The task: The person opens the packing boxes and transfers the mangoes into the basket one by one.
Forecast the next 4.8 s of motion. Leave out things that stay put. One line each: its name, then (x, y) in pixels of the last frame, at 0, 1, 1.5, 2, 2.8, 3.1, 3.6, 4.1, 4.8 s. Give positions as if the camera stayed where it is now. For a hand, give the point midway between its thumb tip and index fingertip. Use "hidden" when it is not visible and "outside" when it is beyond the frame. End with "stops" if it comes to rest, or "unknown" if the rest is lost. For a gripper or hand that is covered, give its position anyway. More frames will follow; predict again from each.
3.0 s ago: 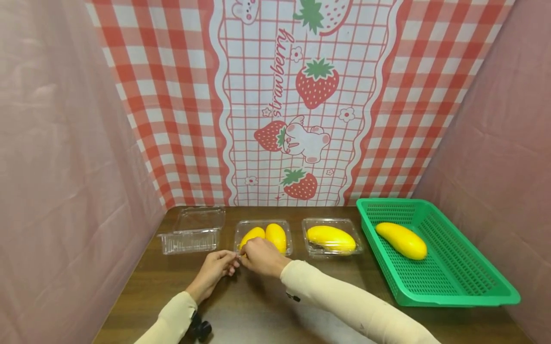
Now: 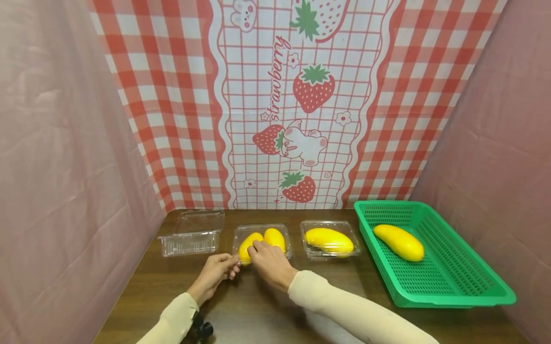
right hand: (261, 253) (264, 234) (277, 217) (286, 205) (291, 201) (292, 209) (292, 223) stops

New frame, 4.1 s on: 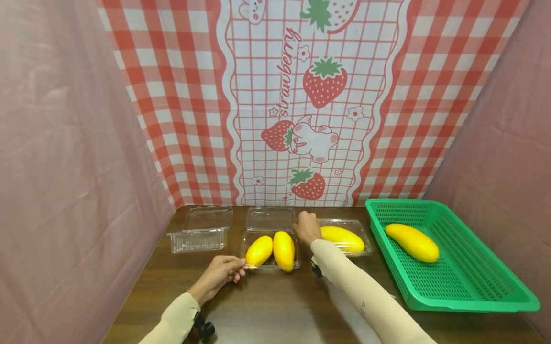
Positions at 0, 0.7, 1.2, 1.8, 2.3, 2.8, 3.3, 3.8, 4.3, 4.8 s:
yellow mango: (259, 251) (259, 251) (259, 251) (259, 251) (258, 253) (257, 254) (257, 254) (257, 251) (256, 246) (260, 238)
right hand: (301, 227) (301, 226) (285, 226) (268, 245) (262, 255) (261, 252) (263, 252) (264, 250) (263, 244) (267, 236)

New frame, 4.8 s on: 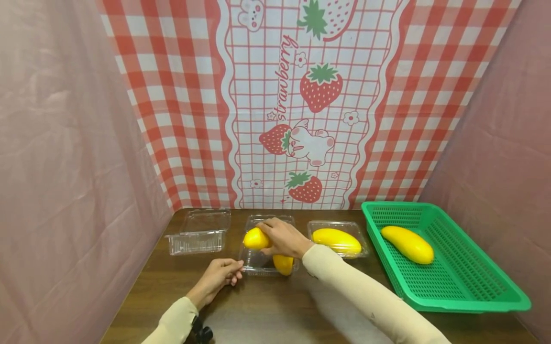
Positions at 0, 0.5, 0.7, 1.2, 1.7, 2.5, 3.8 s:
yellow mango: (258, 239) (263, 234) (267, 232) (278, 227) (290, 223) (306, 219) (345, 215)
right hand: (264, 238) (269, 234) (272, 232) (283, 226) (296, 223) (312, 219) (350, 214)

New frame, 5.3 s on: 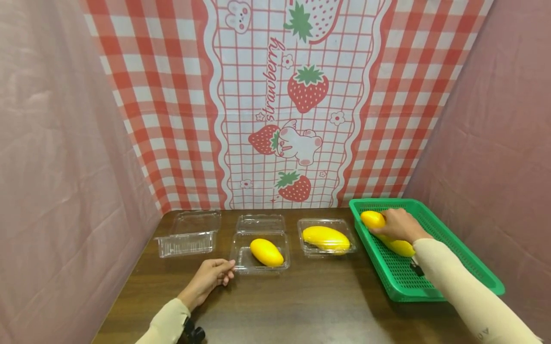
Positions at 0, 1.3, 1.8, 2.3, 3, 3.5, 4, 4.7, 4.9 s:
yellow mango: (374, 220) hidden hidden (381, 247) stops

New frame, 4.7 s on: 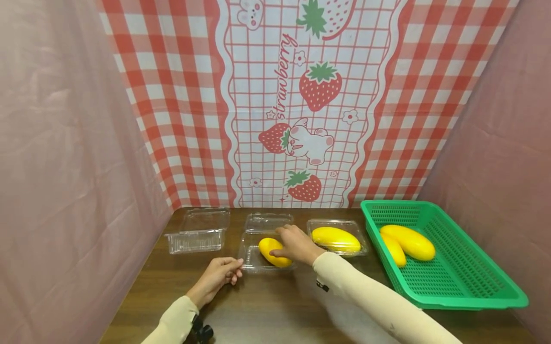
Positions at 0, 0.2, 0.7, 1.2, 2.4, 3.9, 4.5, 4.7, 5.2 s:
yellow mango: (274, 252) (274, 252) (273, 251) (270, 250) (270, 246) (296, 228) (316, 223) (321, 222) (331, 221)
right hand: (279, 242) (278, 248) (275, 251) (276, 254) (276, 251) (301, 232) (320, 228) (325, 227) (335, 225)

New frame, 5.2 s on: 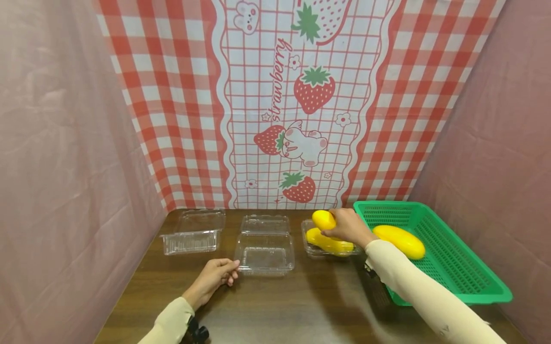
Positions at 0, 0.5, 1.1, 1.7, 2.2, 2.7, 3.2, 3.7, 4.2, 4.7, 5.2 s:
yellow mango: (325, 221) (333, 220) (350, 219) (376, 224) (391, 233) (409, 248) (417, 257) (418, 263) (419, 271) stops
right hand: (329, 225) (337, 223) (353, 223) (376, 228) (392, 237) (409, 245) (414, 252) (415, 258) (416, 263) (403, 243) (379, 234)

